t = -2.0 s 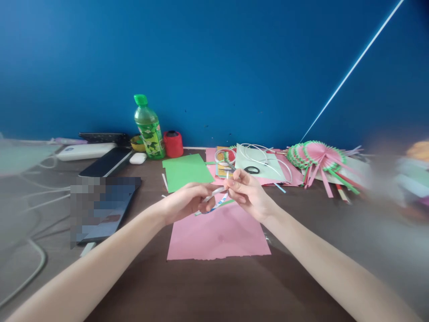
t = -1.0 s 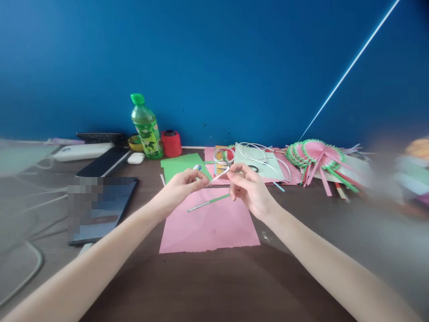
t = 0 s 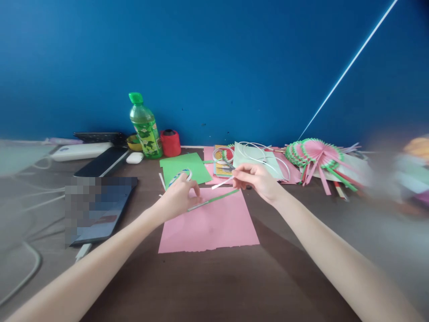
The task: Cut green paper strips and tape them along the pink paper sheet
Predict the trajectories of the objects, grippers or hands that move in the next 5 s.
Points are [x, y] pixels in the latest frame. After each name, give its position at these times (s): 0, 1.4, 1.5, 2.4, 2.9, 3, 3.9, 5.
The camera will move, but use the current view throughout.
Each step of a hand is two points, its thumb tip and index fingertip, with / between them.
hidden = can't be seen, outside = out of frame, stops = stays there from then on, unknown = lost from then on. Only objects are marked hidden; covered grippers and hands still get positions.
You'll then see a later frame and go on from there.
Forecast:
short white tape piece: [223, 182] [216, 200] stops
left hand: [201, 199]/[197, 198] [199, 207]/[192, 205] stops
right hand: [232, 172]/[235, 180] [222, 191]/[222, 196] [222, 191]/[223, 195] [223, 191]/[226, 196] [223, 191]/[226, 196] [222, 191]/[226, 196] stops

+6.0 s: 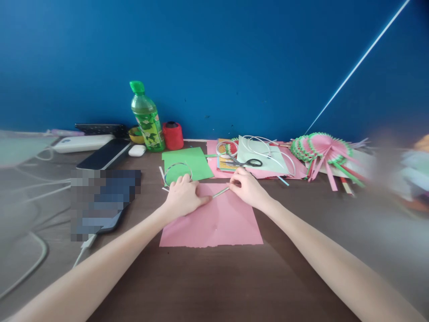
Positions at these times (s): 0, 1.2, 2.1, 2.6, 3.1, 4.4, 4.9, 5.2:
thin white tape roll: [178, 174] [178, 174] [178, 174] [178, 174] [178, 174] [174, 170] [167, 172] [167, 172]
short white tape piece: [221, 192] [219, 193] [223, 190] [220, 193] [219, 194] [199, 199] stops
long narrow green strip with tape: [208, 200] [208, 200] [210, 198] [211, 197] [212, 197] [181, 205] stops
left hand: [210, 196]/[197, 195] [210, 196]/[197, 195] [211, 196]/[197, 194] [210, 196]/[197, 194] [211, 193]/[197, 194] [172, 177]/[186, 175] [188, 173]/[196, 171] [186, 174]/[195, 174]
right hand: [229, 184]/[232, 189] [225, 188]/[235, 189] [215, 190]/[229, 184] [229, 185]/[231, 182] [230, 187]/[229, 186] [244, 168]/[239, 168] [227, 161]/[221, 159] [215, 153]/[212, 153]

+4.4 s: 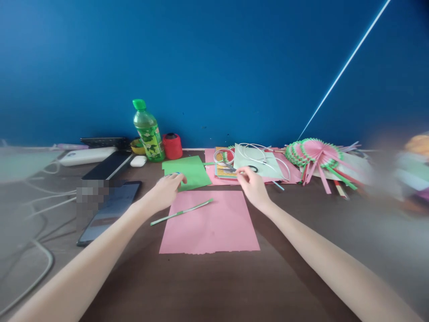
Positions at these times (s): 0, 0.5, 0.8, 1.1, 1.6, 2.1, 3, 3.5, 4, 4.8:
thin white tape roll: [174, 180] [161, 185] stops
wide green paper strip: [210, 164] [210, 164] [210, 164] [210, 164] [206, 164] [205, 166] [200, 162] [182, 181] [176, 167] [172, 162]
left hand: [172, 187]/[186, 184] [187, 182]/[194, 180] [185, 183]/[193, 182] [184, 181]/[191, 180] [186, 180]/[193, 182] [183, 177]/[191, 179] [189, 175]/[193, 170] [191, 172]/[197, 180] [191, 165]/[197, 172] [187, 171]/[184, 170]
right hand: [239, 175]/[235, 176] [223, 169]/[218, 167] [213, 162]/[210, 162] [218, 157]/[214, 159] [213, 162]/[210, 162] [207, 166]/[208, 163] [215, 147]/[210, 154] [225, 155]/[221, 154] [248, 181]/[241, 172] [243, 177]/[237, 173]

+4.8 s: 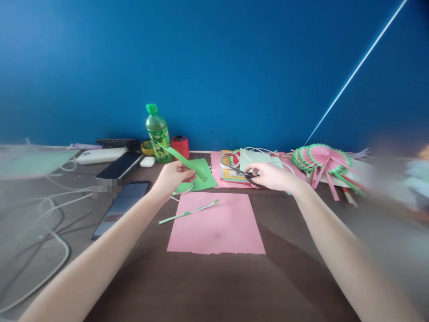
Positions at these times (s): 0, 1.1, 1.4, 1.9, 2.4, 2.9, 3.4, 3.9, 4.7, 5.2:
black-handled scissors: [243, 174] [215, 188] stops
left hand: [197, 172]/[194, 170] [196, 166]/[195, 170] [197, 166]/[195, 170] [196, 167]/[195, 170] [196, 167]/[195, 170] [196, 168]/[195, 171] [197, 168]/[194, 172] [191, 165]/[190, 168] stops
right hand: [251, 179]/[244, 175] [219, 200]/[222, 193] stops

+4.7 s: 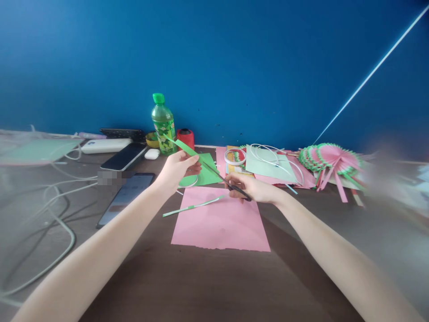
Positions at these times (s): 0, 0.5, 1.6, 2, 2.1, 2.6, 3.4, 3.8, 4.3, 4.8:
black-handled scissors: [223, 180] [224, 180] [227, 177] [221, 177] [221, 175] [224, 171] stops
wide green paper strip: [192, 153] [193, 153] [187, 154] [193, 155] [197, 156] [203, 160] stops
left hand: [199, 157]/[197, 160] [199, 157]/[197, 160] [195, 156]/[194, 155] [199, 158]/[199, 156] [202, 159]/[202, 159] [208, 162]/[204, 162] stops
right hand: [226, 195]/[226, 189] [226, 195]/[227, 189] [228, 187]/[230, 186] [220, 187]/[223, 187] [219, 186]/[222, 185] [222, 182]/[223, 181] stops

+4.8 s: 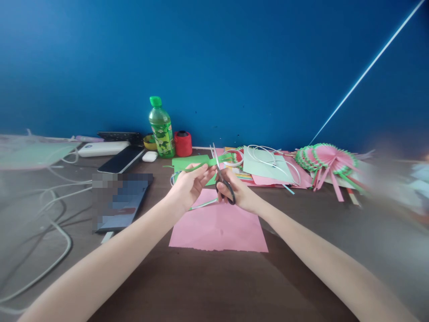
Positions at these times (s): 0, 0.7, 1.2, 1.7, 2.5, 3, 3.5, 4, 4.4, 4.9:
black-handled scissors: [219, 173] [219, 175] [239, 179] [241, 192] [249, 212] [262, 209] stops
thin white tape roll: [182, 181] [182, 181] [182, 181] [182, 181] [182, 181] [182, 181] [182, 181] [182, 181] [188, 179] [202, 171]
long narrow green strip with tape: [191, 208] [191, 208] [191, 208] [191, 208] [199, 202] [200, 202] [209, 204] [208, 203] [196, 204] [196, 204]
wide green paper strip: [200, 165] [195, 162] [187, 165] [192, 168] [192, 168] [192, 168] [192, 168] [192, 168] [192, 168] hidden
small green paper piece: hidden [223, 172] [223, 172] [223, 172] [223, 172] [232, 195] [223, 204] [223, 204] [228, 204] [228, 204]
left hand: [207, 167]/[201, 167] [201, 164]/[198, 163] [195, 171]/[191, 173] [202, 185]/[202, 188] [204, 203]/[209, 204] [212, 207]/[208, 204] [210, 206]/[210, 205] [208, 204]/[209, 204] [193, 184]/[192, 184] [193, 177]/[190, 176]
right hand: [216, 184]/[219, 183] [214, 186]/[219, 183] [238, 190]/[240, 181] [258, 200]/[244, 189] [258, 201]/[250, 205] [232, 201]/[234, 198] [229, 205]/[223, 204] [226, 203]/[222, 202] [226, 186]/[225, 193] [230, 175]/[224, 177]

